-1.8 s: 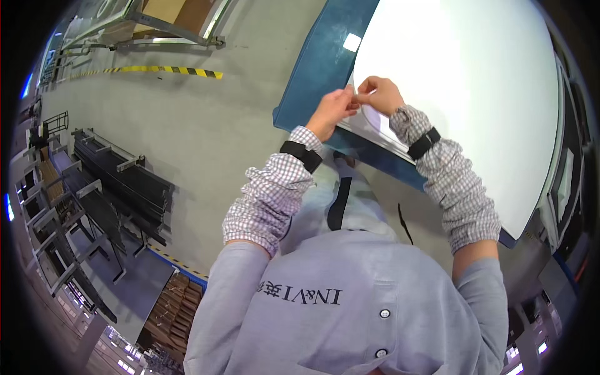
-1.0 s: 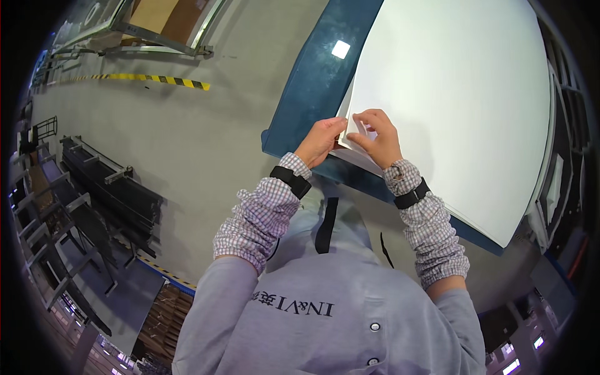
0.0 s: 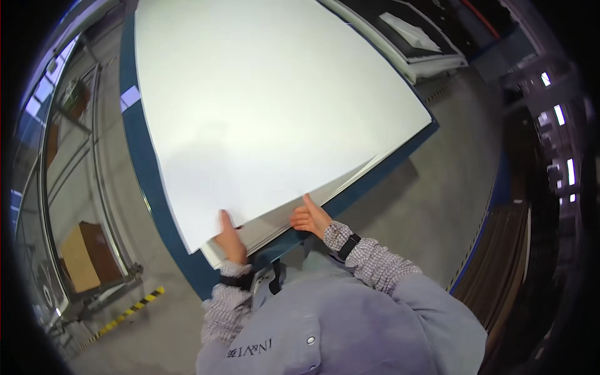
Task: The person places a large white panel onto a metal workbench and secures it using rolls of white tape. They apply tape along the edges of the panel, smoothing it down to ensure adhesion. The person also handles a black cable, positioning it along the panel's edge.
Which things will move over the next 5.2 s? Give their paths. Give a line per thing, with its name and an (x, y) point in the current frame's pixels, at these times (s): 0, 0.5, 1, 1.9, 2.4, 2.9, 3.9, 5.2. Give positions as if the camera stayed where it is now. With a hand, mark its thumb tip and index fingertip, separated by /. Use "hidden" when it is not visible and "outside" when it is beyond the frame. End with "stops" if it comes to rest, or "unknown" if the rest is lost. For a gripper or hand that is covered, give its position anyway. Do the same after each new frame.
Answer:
large white sheet: (262, 103) (271, 71) (270, 61) (152, 74) (88, 112) (48, 146) (29, 198) (26, 215)
left hand: (220, 211)/(222, 207) (207, 249)/(206, 248) (197, 258)/(195, 260) (60, 216)/(65, 223) unknown
right hand: (306, 190)/(293, 208) (414, 127)/(406, 124) (430, 110)/(424, 110) unknown

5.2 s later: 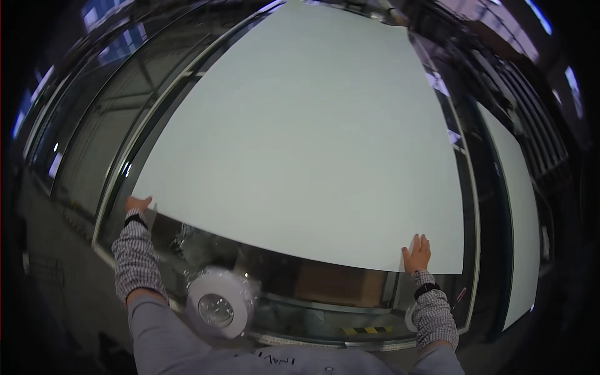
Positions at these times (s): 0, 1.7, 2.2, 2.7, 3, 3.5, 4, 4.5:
large white sheet: (314, 127) (365, 130) stops
thin white tape roll: (414, 317) (414, 317) (414, 317) (423, 332) (440, 367) (493, 317) (503, 286) (495, 264)
left hand: (150, 200)/(131, 198) (184, 253)/(183, 245) (393, 333)/(399, 325) (415, 337)/(412, 333) (451, 350)/(446, 353) (446, 286)/(450, 278) (497, 297)/(496, 296) (492, 276)/(489, 276)
right hand: (403, 250)/(417, 235) (268, 277)/(268, 275) (364, 362)/(358, 359) (420, 370)/(418, 368) (444, 367)/(437, 366) (501, 311)/(497, 316) (509, 271)/(507, 279) (499, 247)/(499, 257)

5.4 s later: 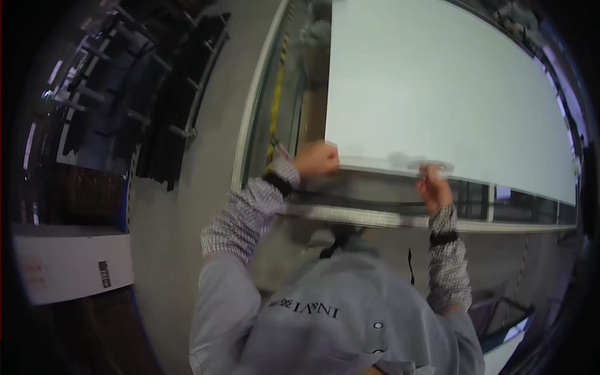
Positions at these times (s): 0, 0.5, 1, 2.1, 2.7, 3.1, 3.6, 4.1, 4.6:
thin white tape roll: (431, 168) (433, 165) (435, 165) (433, 168) (428, 164) (415, 162) (404, 166) (514, 182) (536, 196)
left hand: (339, 163)/(334, 163) (328, 159)/(324, 159) (330, 158)/(326, 157) (328, 158)/(324, 158) (342, 171)/(334, 155) (388, 196)/(384, 168) (382, 185)/(385, 164) (362, 179)/(358, 163) (343, 175)/(327, 163)
right hand: (431, 173)/(428, 170) (407, 169)/(412, 167) (409, 168)/(414, 166) (407, 169)/(414, 167) (405, 170)/(411, 164) (397, 174)/(400, 163) (380, 175)/(388, 164) (516, 182)/(512, 181) (522, 193)/(526, 193)

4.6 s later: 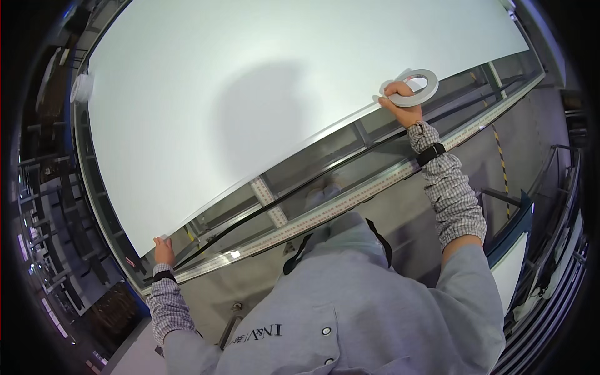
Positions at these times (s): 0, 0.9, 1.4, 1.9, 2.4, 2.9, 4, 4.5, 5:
thin white tape roll: (413, 88) (404, 92) (443, 74) (500, 55) (497, 56) (497, 56) (521, 47) stops
left hand: (169, 240)/(158, 239) (274, 194)/(249, 168) (373, 141)/(362, 108) unknown
right hand: (380, 101)/(388, 96) (377, 106)/(386, 94) (450, 83)/(444, 84) (485, 57)/(489, 55) (483, 60)/(489, 56) (485, 60)/(490, 55) (514, 49)/(515, 48) stops

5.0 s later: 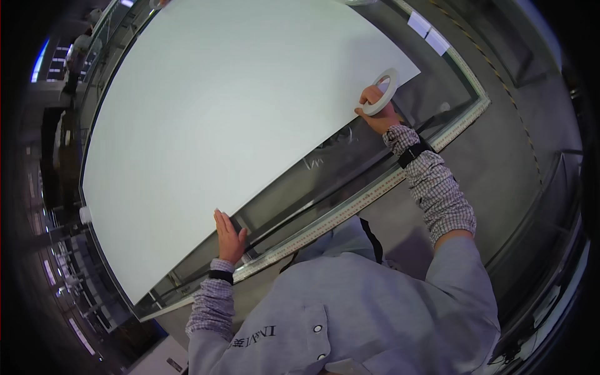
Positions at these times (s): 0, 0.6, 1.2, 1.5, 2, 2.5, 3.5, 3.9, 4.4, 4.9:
thin white tape roll: (380, 92) (377, 96) (431, 50) (427, 51) (425, 53) (424, 58) (450, 51) (477, 57) (485, 66) (485, 68)
left hand: (245, 230)/(227, 211) (367, 138)/(355, 109) (363, 137)/(350, 112) (361, 138)/(348, 112) (365, 139)/(350, 112) (416, 100)/(405, 76) (426, 91)/(419, 68) (417, 71)/(410, 64) (397, 78)/(393, 79) (393, 83)/(390, 85)
right hand: (359, 111)/(365, 102) (358, 117)/(363, 107) (413, 68)/(417, 65) (412, 71)/(417, 65) (412, 73)/(418, 67) (415, 78)/(411, 70) (434, 61)/(437, 62) (465, 63)/(460, 62) (481, 79)/(478, 77) (482, 80)/(479, 80)

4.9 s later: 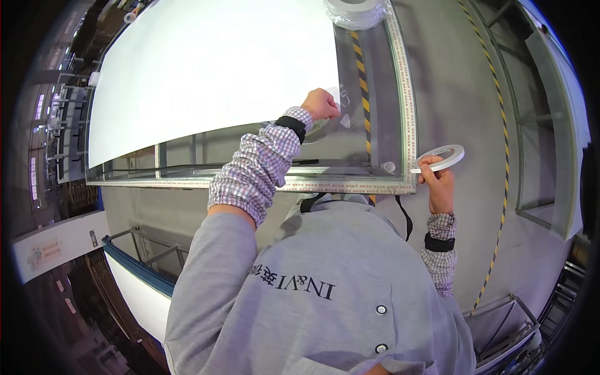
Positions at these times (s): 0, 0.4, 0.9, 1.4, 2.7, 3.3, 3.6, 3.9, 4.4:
thin white tape roll: (441, 157) (439, 153) (436, 151) (437, 155) (437, 155) (195, 180) (152, 209) (143, 171) (96, 222)
white tape backing strip: hidden hidden hidden hidden (317, 107) (187, 222) (157, 257) (138, 259) (108, 225)
left hand: (337, 113)/(334, 113) (336, 115)/(332, 116) (337, 118)/(334, 117) (338, 114)/(335, 113) (305, 117)/(301, 117) (155, 254)/(157, 256) (150, 283)/(151, 285) (140, 309)/(141, 309) (118, 227)/(113, 222)
right hand: (423, 165)/(422, 163) (421, 160)/(420, 158) (419, 158)/(417, 157) (420, 162)/(418, 160) (420, 163)/(419, 163) (202, 196)/(197, 193) (159, 225)/(157, 216) (150, 186)/(154, 179) (101, 229)/(103, 225)

